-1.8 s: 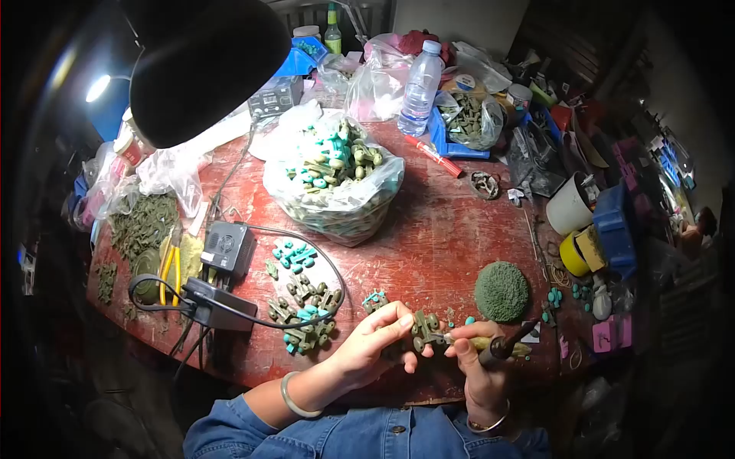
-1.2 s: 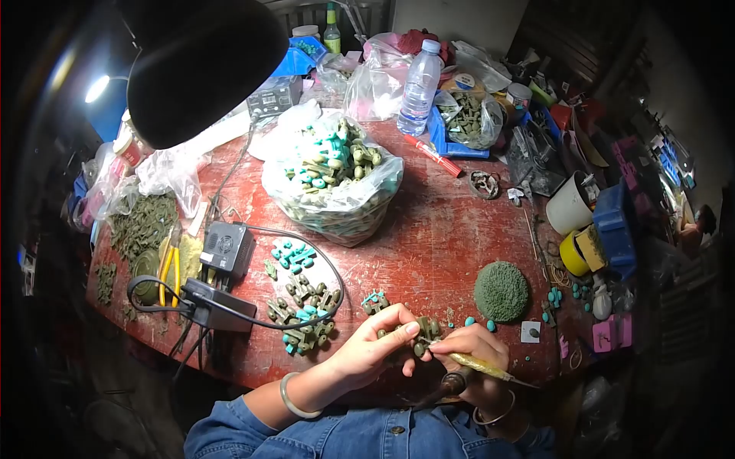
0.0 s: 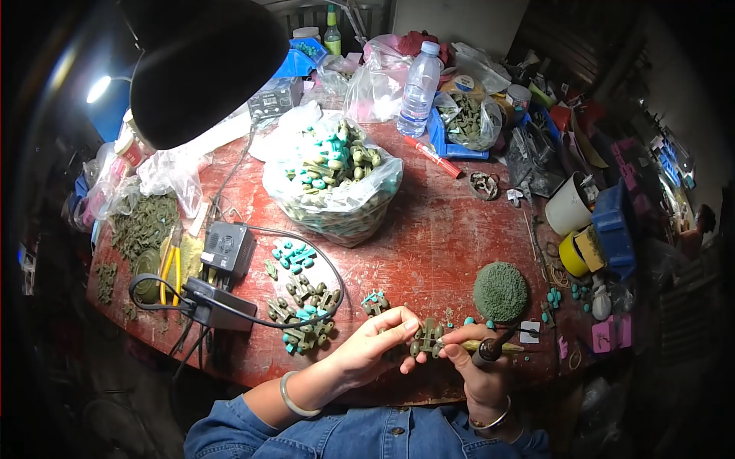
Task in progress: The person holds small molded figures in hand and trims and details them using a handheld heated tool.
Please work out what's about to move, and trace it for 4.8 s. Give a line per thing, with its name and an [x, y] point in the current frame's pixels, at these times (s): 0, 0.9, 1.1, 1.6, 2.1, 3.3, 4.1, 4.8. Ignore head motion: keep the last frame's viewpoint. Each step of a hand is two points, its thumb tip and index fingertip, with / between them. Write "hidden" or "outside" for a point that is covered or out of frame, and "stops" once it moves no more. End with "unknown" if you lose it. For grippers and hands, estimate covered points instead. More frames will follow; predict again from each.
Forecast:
black soldering iron: [488, 351] [483, 356] [476, 364] [488, 361] [486, 354] [465, 343] [476, 376] [504, 356]
yellow-handled carving knife: [479, 345] [494, 349] [488, 354] [494, 351] [502, 353] [490, 352] [494, 361] [486, 347]
left hand: [409, 322]/[416, 331] [424, 346]/[428, 334] [424, 348]/[428, 335] [428, 346]/[433, 329] [425, 343]/[436, 332] [420, 352]/[437, 331] [425, 353]/[436, 327] [419, 337]/[443, 335]

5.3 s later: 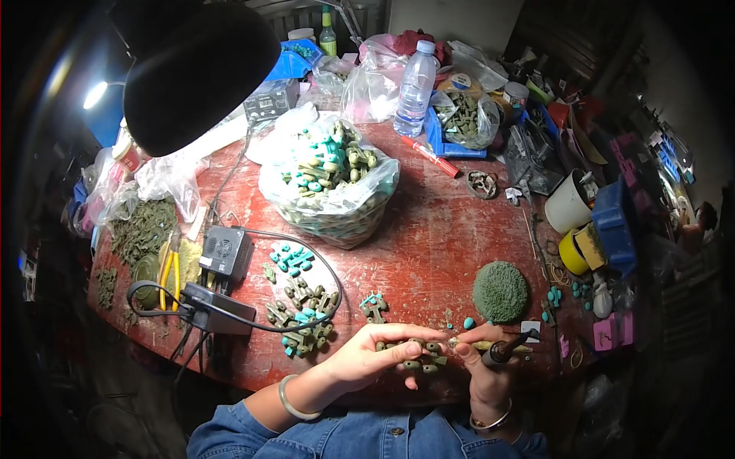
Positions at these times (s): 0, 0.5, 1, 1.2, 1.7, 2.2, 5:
bunch of olive-green molded figures: [423, 353] [423, 350] [421, 350] [420, 349] [419, 347] [414, 344] [409, 334]
black soldering iron: [500, 352] [496, 367] [493, 364] [493, 368] [496, 361] [498, 364] [463, 347]
yellow-handled carving knife: [485, 345] [491, 355] [486, 351] [489, 354] [486, 351] [500, 355] [495, 350]
left hand: [417, 346]/[440, 336] [418, 351]/[438, 338] [421, 361]/[438, 334] [419, 362]/[437, 333] [418, 358]/[433, 330] [407, 341]/[427, 328] [398, 336]/[418, 311]

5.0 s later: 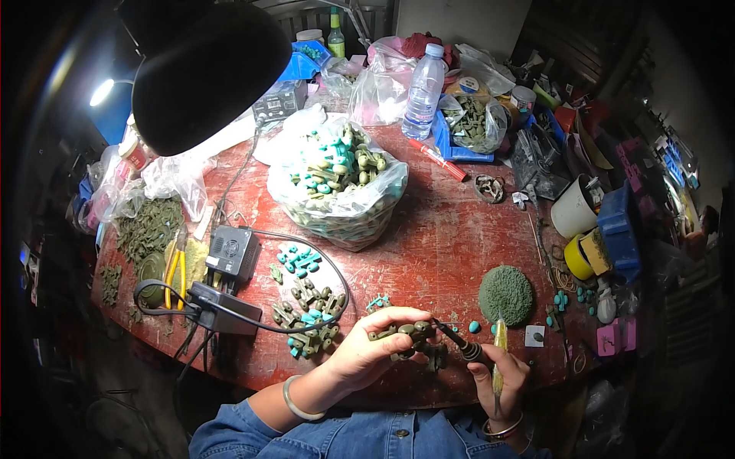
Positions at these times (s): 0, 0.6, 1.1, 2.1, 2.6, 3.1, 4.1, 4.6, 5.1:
bunch of olive-green molded figures: [416, 337] [416, 337] [417, 337] [415, 338] [415, 338] [415, 338] [410, 338] [409, 337] [385, 332]
black soldering iron: [469, 350] [468, 350] [467, 353] [467, 354] [467, 354] [468, 353] [464, 351] [474, 353] [473, 329]

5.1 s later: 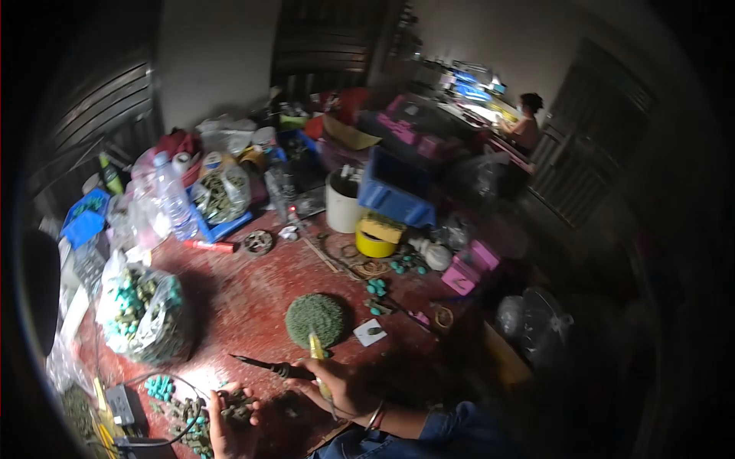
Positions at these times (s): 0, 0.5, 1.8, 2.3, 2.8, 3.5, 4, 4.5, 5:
bunch of olive-green molded figures: [235, 407] [230, 400] hidden [241, 400] [234, 401] [245, 405] [248, 407] [245, 408] [251, 410]
black soldering iron: [284, 369] [302, 361] hidden hidden [327, 388] [333, 393] [323, 391] [326, 387] [322, 382]
yellow-handled carving knife: [319, 361] [344, 356] hidden hidden [321, 387] [309, 390] [301, 393] [307, 392] [302, 385]
right hand: [298, 383]/[301, 365] [317, 379]/[325, 358] unknown

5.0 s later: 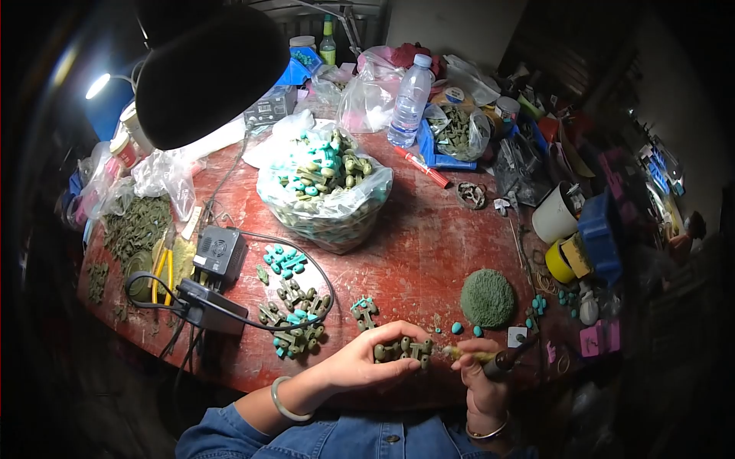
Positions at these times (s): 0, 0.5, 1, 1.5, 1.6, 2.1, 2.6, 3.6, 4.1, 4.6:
bunch of olive-green molded figures: [405, 350] [404, 350] [404, 351] [394, 335] [395, 332] [392, 330] hidden hidden [391, 331] [400, 340]
black soldering iron: [500, 364] [500, 374] [502, 367] [483, 368] [465, 365] [451, 355] [449, 355] [448, 356] [448, 356] [455, 356]
left hand: [417, 366]/[428, 342] [417, 368]/[425, 340] [417, 372]/[425, 345] [413, 350]/[413, 331] [412, 345]/[413, 327] [409, 337]/[409, 322] unknown
right hand: [463, 357]/[466, 345] [457, 371]/[457, 362] [464, 363]/[464, 354] [457, 358]/[466, 344] [452, 362]/[465, 347] [449, 365]/[462, 351] [447, 365]/[459, 351] [446, 366]/[459, 352] [446, 367]/[458, 352] [452, 365]/[465, 351]

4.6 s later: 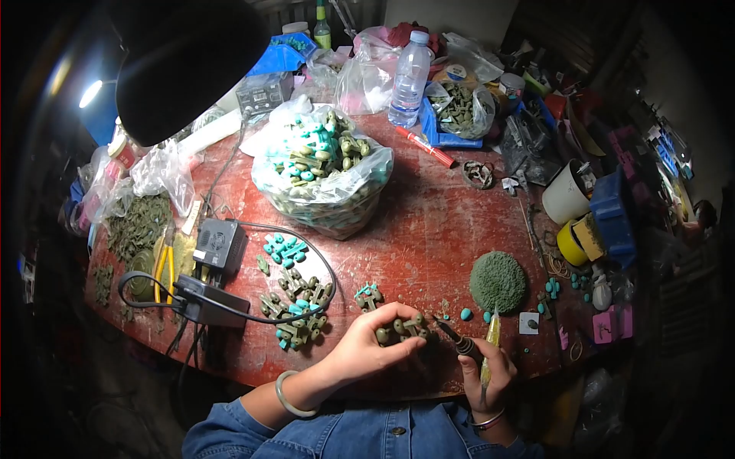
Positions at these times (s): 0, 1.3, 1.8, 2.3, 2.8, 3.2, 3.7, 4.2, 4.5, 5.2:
bunch of olive-green molded figures: [405, 329] [428, 342] [427, 342] [426, 342] [430, 340] [429, 341] [432, 350] [431, 340] stops
black soldering iron: [464, 345] [520, 353] [504, 368] [489, 383] [479, 353] [471, 348] [490, 346] [500, 375] [489, 367] [489, 374]
yellow-handled carving knife: [490, 348] [515, 334] [486, 351] [489, 365] [483, 345] [487, 350] [474, 336] [479, 358] [471, 354] [476, 358]
left hand: [418, 340]/[417, 321] [427, 360]/[424, 346] [424, 362]/[441, 325] [420, 357]/[436, 325] [419, 355]/[426, 308] [424, 360]/[426, 312] [426, 374]/[437, 338] [424, 358]/[424, 335] stops
right hand: [460, 355]/[474, 340] [490, 346]/[507, 311] [465, 351]/[471, 335] [459, 361]/[461, 350] [454, 347]/[466, 326] [449, 348]/[463, 326] [458, 347]/[467, 329] [459, 365]/[466, 346] [448, 357]/[454, 344] [451, 359]/[459, 345]

